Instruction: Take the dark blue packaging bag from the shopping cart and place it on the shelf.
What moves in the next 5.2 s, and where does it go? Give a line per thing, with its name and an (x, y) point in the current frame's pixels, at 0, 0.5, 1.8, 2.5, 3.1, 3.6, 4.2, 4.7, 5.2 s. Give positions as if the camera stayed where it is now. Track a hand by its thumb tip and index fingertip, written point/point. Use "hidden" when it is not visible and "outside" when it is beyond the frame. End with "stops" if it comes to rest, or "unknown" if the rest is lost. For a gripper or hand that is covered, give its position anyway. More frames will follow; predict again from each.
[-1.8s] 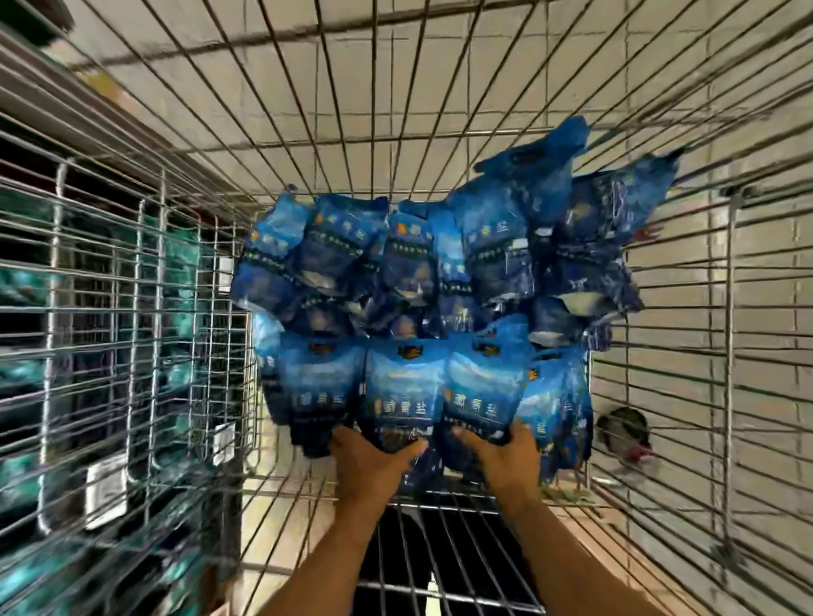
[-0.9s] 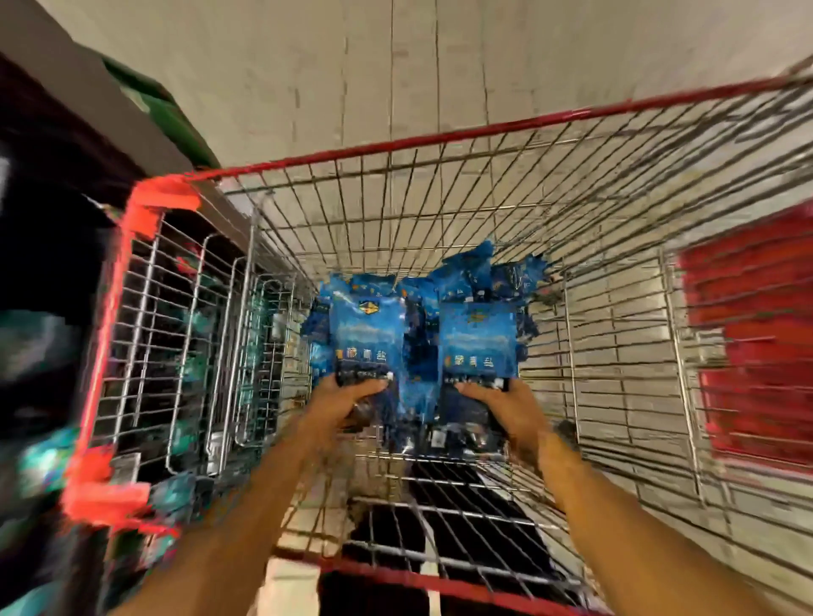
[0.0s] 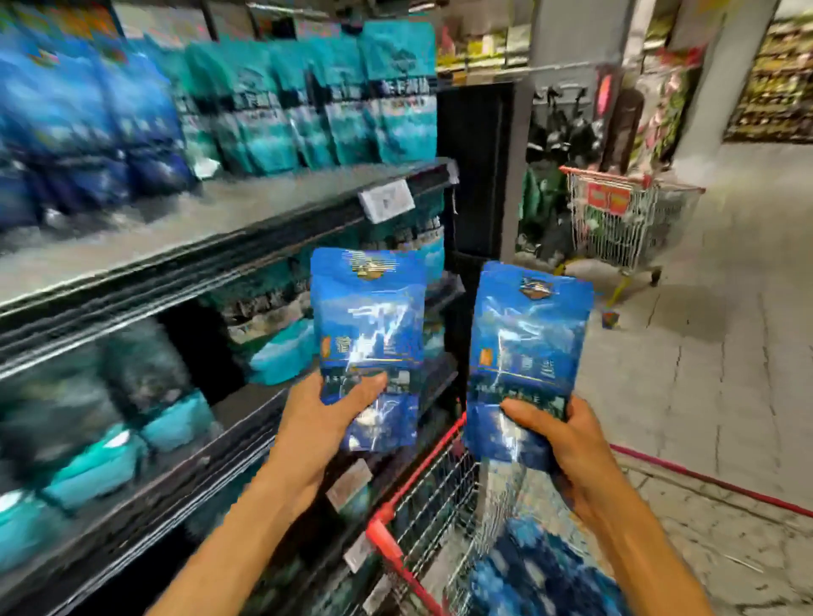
dark blue salt bag: (368, 349) outside outside outside outside outside outside outside hidden
dark blue salt bag: (526, 366) (195, 223) outside outside outside outside outside stops
left hand: (390, 383)/(378, 367) outside outside outside outside outside outside (110, 269)/(118, 277) (520, 482)/(524, 481)
right hand: (502, 416)/(504, 392) (209, 297)/(204, 261) outside outside outside outside outside (308, 255)/(308, 263) (604, 462)/(599, 465)

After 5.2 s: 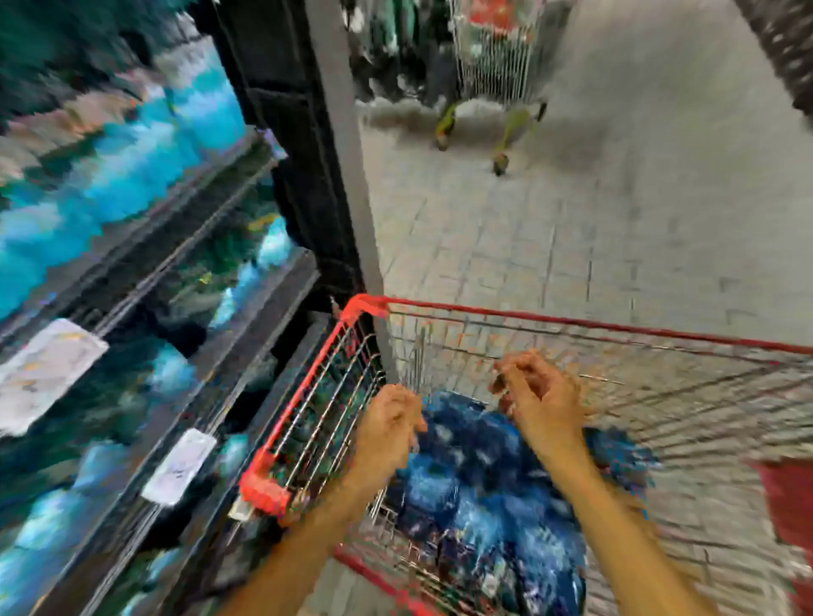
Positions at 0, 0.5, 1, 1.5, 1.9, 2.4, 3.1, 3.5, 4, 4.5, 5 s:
dark blue salt bag: (427, 495) (427, 495) (427, 497) (428, 496) (429, 497) (444, 457) (216, 283) hidden hidden hidden hidden
dark blue salt bag: (479, 533) (479, 533) (474, 541) (473, 545) (483, 546) (512, 496) (438, 285) hidden hidden hidden hidden
left hand: (410, 408)/(412, 410) (439, 494)/(436, 501) (431, 515)/(398, 501) (437, 518)/(399, 498) (432, 515)/(417, 513) (448, 465)/(440, 455) (261, 313)/(261, 278) unknown
right hand: (502, 366)/(497, 372) (503, 544)/(510, 547) (458, 550)/(490, 558) (459, 556)/(473, 553) (469, 558)/(478, 548) (498, 506)/(509, 493) (411, 314)/(416, 275) unknown

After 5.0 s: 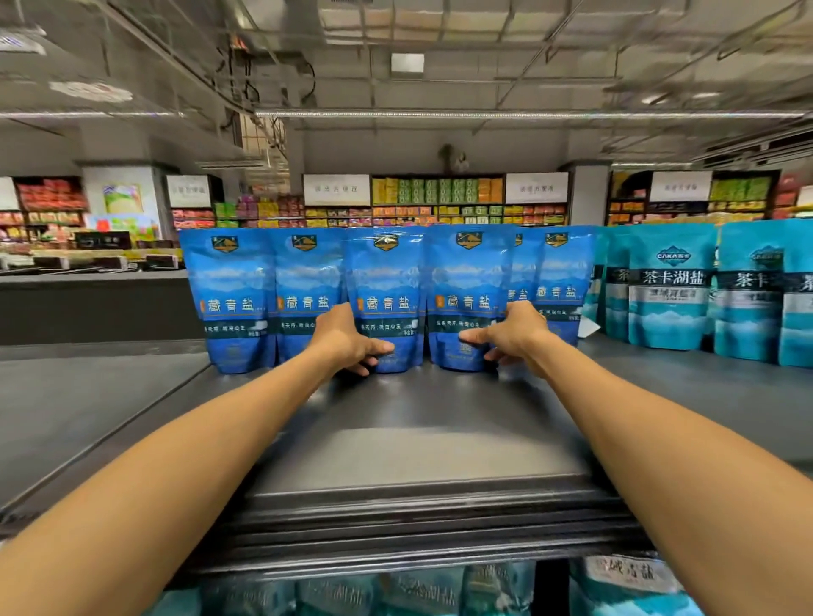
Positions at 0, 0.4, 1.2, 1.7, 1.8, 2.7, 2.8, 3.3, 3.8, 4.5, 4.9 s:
left hand: (395, 350)/(368, 327) (389, 350)/(358, 330) (388, 347)/(351, 339) (427, 301)/(421, 319) (475, 311)/(475, 327) outside unknown
right hand: (456, 334)/(493, 321) (455, 330)/(484, 326) (449, 335)/(488, 336) (523, 320)/(548, 318) (571, 326)/(588, 322) unknown

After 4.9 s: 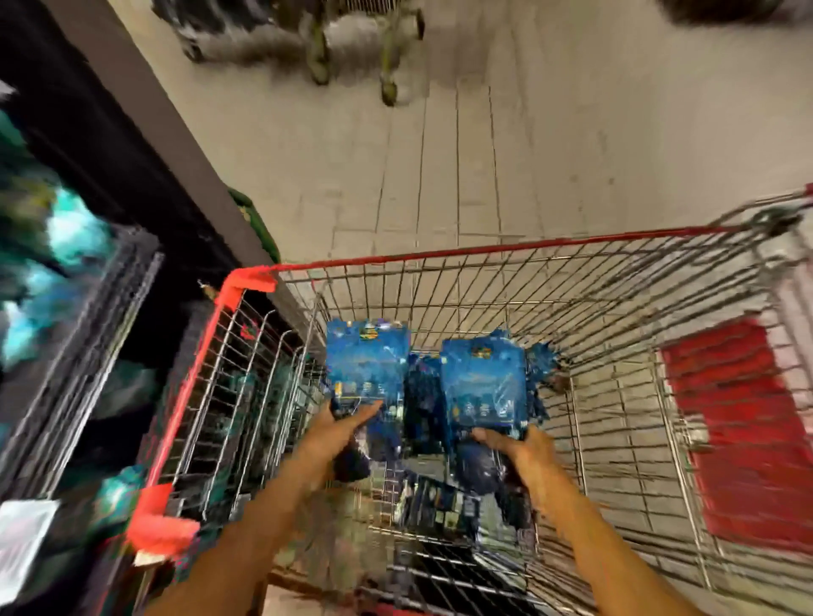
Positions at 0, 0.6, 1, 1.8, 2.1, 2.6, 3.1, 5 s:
dark blue salt bag: (484, 409) (69, 100) hidden hidden hidden hidden hidden hidden
right hand: (474, 434)/(489, 421) outside unknown

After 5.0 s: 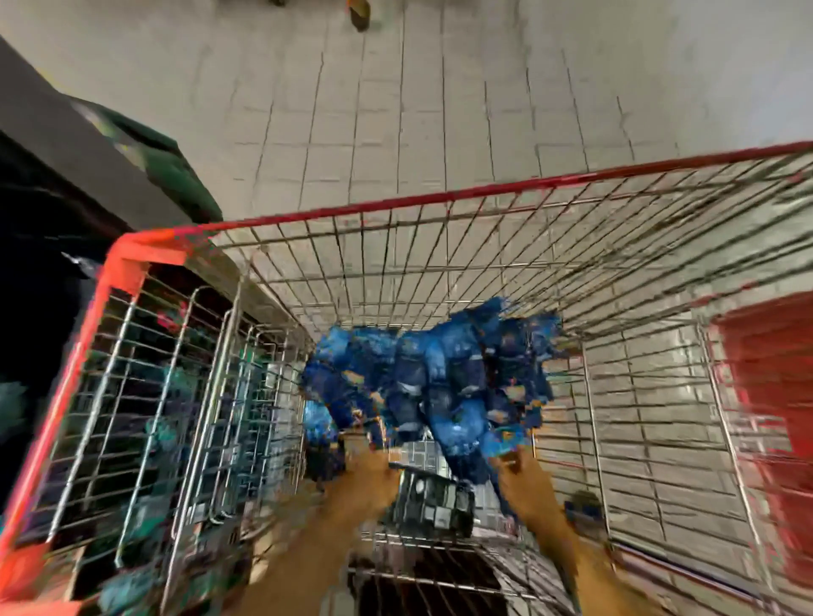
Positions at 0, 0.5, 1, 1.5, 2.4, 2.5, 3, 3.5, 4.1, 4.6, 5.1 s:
dark blue salt bag: (429, 504) (430, 499) (430, 503) (433, 502) (411, 396) (404, 376) (174, 337) hidden hidden hidden hidden
dark blue salt bag: (462, 438) (462, 438) (444, 449) (443, 468) (441, 388) (439, 371) hidden hidden hidden hidden hidden
left hand: (395, 457)/(387, 464) (404, 498)/(392, 491) (408, 497)/(386, 498) (399, 486)/(395, 497) (420, 392)/(424, 387) (419, 377)/(434, 364) (237, 55)/(368, 12) unknown
right hand: (493, 457)/(500, 460) (460, 456)/(487, 429) (453, 454)/(466, 447) (453, 478)/(452, 457) (449, 405)/(437, 412) (451, 384)/(443, 393) (226, 347)/(257, 276) unknown

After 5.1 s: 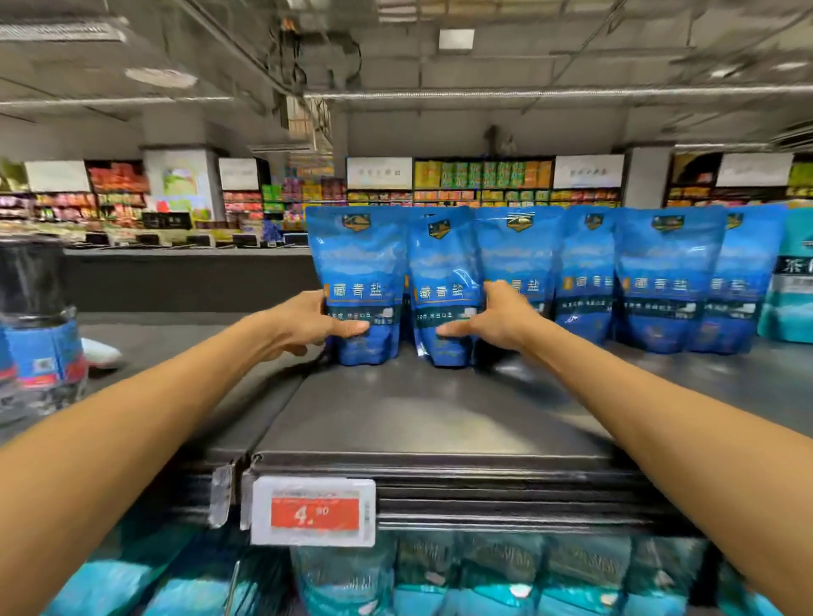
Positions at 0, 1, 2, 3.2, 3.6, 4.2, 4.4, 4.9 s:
dark blue salt bag: (360, 285) (367, 280) (415, 284) hidden hidden hidden hidden hidden
dark blue salt bag: (445, 287) (438, 281) (488, 283) hidden hidden hidden hidden hidden
left hand: (369, 324)/(361, 313) (373, 313)/(339, 304) (608, 326)/(611, 347) unknown
right hand: (433, 333)/(464, 314) (427, 320)/(458, 313) outside unknown

